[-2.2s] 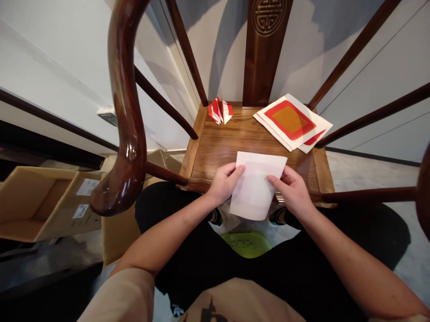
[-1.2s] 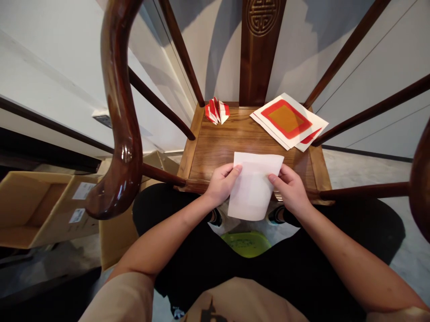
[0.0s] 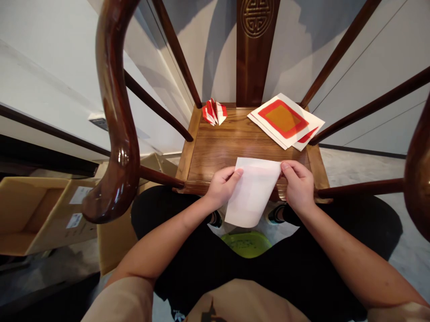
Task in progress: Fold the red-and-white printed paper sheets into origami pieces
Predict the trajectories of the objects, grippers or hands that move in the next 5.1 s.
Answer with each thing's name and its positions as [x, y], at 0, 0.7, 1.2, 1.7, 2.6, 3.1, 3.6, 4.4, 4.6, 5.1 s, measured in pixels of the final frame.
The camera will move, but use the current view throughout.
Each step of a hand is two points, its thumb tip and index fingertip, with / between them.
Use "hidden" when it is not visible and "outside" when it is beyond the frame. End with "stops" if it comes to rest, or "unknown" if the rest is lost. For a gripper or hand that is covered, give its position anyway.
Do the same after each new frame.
right hand: [282, 163]/[278, 166] [281, 163]/[276, 166] [280, 164]/[275, 167] [276, 165]/[271, 167] [274, 163]/[271, 169] [277, 162]/[274, 165] [281, 166]/[277, 166] [280, 168]/[276, 167] [280, 169]/[276, 167] [271, 169]/[270, 175]

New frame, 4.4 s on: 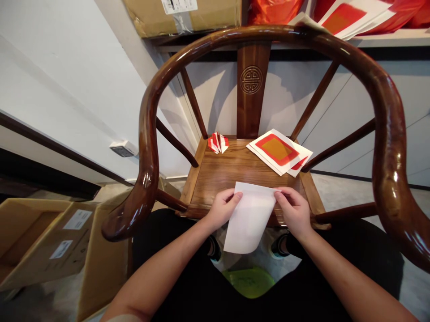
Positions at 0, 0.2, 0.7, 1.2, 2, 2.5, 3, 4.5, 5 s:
white paper sheet with red and gold print: [249, 216] [249, 217] [249, 218] [249, 216] [247, 210] [245, 207] [244, 203] [235, 192] [236, 196]
left hand: [241, 193]/[242, 199] [241, 193]/[242, 200] [240, 191]/[241, 200] [239, 189]/[241, 197] [237, 185]/[238, 194] [234, 183]/[235, 191] [231, 181]/[235, 186] [223, 173]/[226, 177] [228, 177]/[229, 184]
right hand: [276, 193]/[273, 191] [276, 193]/[273, 191] [269, 193]/[269, 199] [265, 193]/[263, 197] [260, 198]/[259, 207] [256, 203]/[260, 216] [254, 206]/[260, 220] [248, 213]/[255, 236] [261, 199]/[263, 206]

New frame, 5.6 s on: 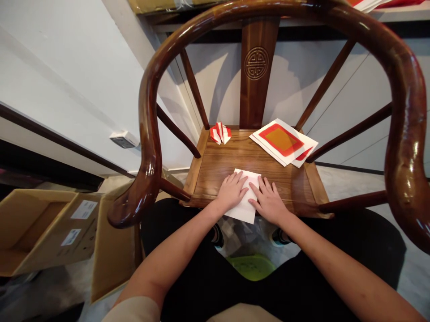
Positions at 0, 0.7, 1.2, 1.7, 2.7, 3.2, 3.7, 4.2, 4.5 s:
white paper sheet with red and gold print: [244, 195] [246, 181] stops
left hand: [247, 189]/[247, 177] [251, 195]/[251, 189] [248, 194]/[246, 195] [246, 189]/[245, 191] [245, 186]/[243, 188] stops
right hand: [250, 200]/[250, 184] [255, 194]/[258, 181] [258, 193]/[256, 191] [257, 187]/[256, 188] [258, 185]/[258, 188] [258, 185]/[258, 187] [258, 185]/[259, 185] [242, 204]/[243, 186] [242, 204]/[245, 185]

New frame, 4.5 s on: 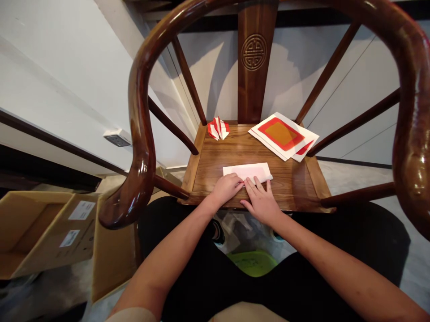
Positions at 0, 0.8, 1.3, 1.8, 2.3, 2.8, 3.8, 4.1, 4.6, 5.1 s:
white paper sheet with red and gold print: [247, 174] [247, 175] [247, 175] [247, 175] [247, 176] [246, 178] [252, 190] [250, 194] [261, 197] [256, 178]
left hand: [244, 184]/[243, 184] [245, 184]/[243, 185] [233, 185]/[229, 169] [248, 199]/[249, 183] [249, 205]/[246, 187] [232, 194]/[230, 185] [240, 196]/[237, 190] [242, 196]/[241, 197] [268, 208]/[260, 207] [227, 174]/[224, 179]
right hand: [241, 201]/[244, 181] [258, 198]/[263, 181] stops

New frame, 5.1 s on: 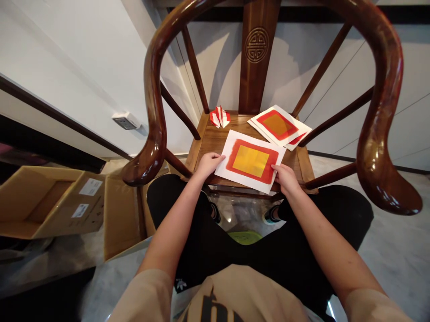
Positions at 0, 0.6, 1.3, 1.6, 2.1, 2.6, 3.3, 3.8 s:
white paper sheet with red and gold print: [251, 162] [241, 164] [242, 161] [245, 164] stops
left hand: [225, 157]/[222, 161] [255, 188]/[248, 173] [250, 182]/[244, 164] [248, 185]/[244, 168] [247, 185]/[243, 169] [243, 179]/[242, 171] [241, 177]/[242, 170] [241, 174]/[242, 170]
right hand: [271, 166]/[269, 166] [266, 173]/[274, 182] [255, 178]/[252, 166] [253, 181]/[249, 167] [254, 182]/[251, 167] [255, 178]/[252, 167] [254, 178]/[252, 168] [254, 174]/[252, 168]

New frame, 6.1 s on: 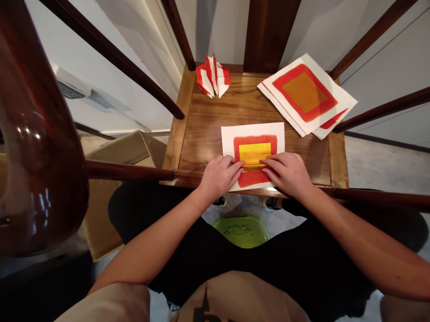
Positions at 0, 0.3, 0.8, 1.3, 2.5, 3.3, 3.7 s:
left hand: [242, 170]/[243, 163] [241, 169]/[242, 162] [249, 182]/[256, 173] stops
right hand: [265, 169]/[263, 162] [266, 168]/[263, 160] [267, 166]/[263, 160] [267, 166]/[263, 160] [253, 187]/[254, 165] [256, 184]/[255, 164] [269, 181]/[271, 161]

